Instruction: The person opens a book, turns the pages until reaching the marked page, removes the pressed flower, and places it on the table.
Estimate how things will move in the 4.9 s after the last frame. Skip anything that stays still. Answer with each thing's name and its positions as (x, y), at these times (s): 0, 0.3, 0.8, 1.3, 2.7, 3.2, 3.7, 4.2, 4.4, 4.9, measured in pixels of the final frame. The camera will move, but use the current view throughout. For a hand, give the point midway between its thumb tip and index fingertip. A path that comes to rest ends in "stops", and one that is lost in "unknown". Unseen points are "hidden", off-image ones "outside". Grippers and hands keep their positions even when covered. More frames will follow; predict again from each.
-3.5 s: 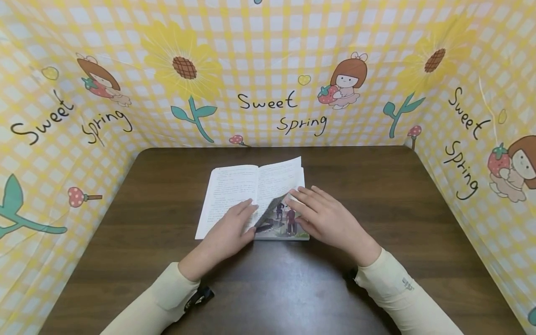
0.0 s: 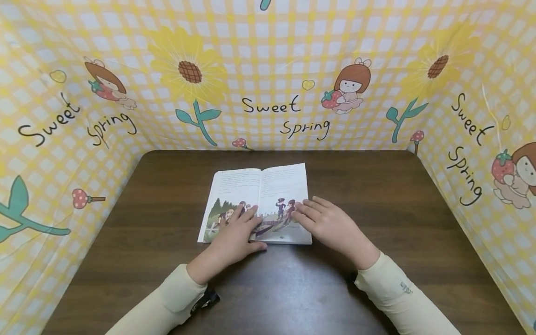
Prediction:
left hand: (257, 229) (257, 226) (248, 207) (241, 201) (258, 227) (263, 232) (261, 225) (253, 208) (254, 210) (251, 216)
right hand: (291, 214) (290, 213) (289, 209) (292, 217) (298, 233) (295, 221) (291, 211) (292, 209) (292, 211) (289, 221)

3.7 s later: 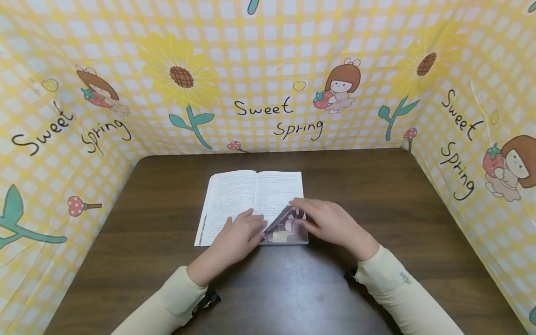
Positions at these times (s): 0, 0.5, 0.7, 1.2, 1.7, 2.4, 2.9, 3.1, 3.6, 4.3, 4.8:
left hand: (257, 227) (248, 210) (249, 211) (247, 218) (250, 228) (254, 230) (257, 233) (257, 232) (249, 226) (241, 207) (248, 223)
right hand: (285, 212) (286, 209) (287, 211) (284, 222) (284, 231) (291, 232) (292, 221) (289, 217) (284, 206) (283, 218) (284, 229)

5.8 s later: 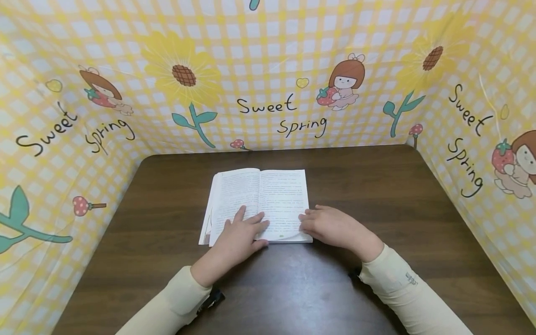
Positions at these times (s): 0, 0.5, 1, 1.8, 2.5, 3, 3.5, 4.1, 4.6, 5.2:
left hand: (260, 231) (262, 235) (261, 234) (258, 227) (251, 208) (252, 213) (250, 218) (247, 223) (245, 222) (255, 228)
right hand: (296, 230) (295, 224) (293, 219) (293, 208) (290, 204) (288, 210) (288, 216) (288, 227) stops

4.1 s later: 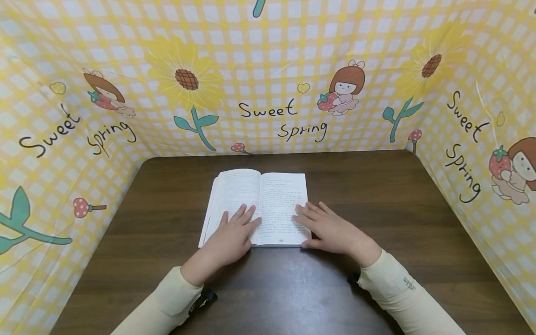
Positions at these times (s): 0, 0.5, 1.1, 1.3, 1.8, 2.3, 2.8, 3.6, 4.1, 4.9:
left hand: (248, 226) (246, 225) (255, 230) (256, 232) (262, 239) (261, 238) (261, 235) (254, 213) (248, 207) (246, 214)
right hand: (288, 230) (289, 233) (290, 233) (292, 233) (300, 236) (296, 224) (293, 219) (295, 202) stops

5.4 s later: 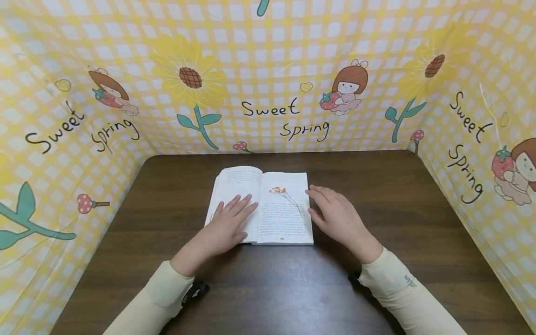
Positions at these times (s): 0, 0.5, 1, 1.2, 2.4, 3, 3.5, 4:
right hand: (299, 200) (296, 199) (292, 198) (292, 199) (290, 211) (294, 209) (294, 207) (295, 205)

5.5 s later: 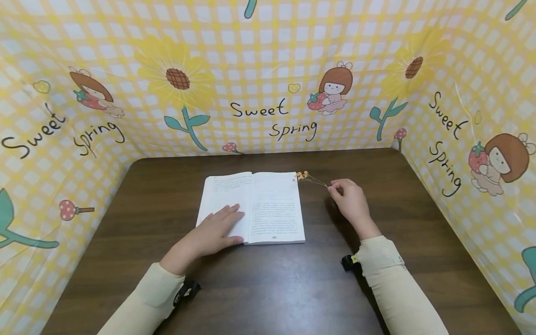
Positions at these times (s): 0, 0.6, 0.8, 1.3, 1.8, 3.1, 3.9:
pressed orange flower sprig: (311, 180) (326, 184) (327, 185) (331, 189) (332, 191) (327, 189) (327, 189)
right hand: (320, 189) (336, 194) (339, 195) (345, 200) (344, 203) (320, 186) (284, 205)

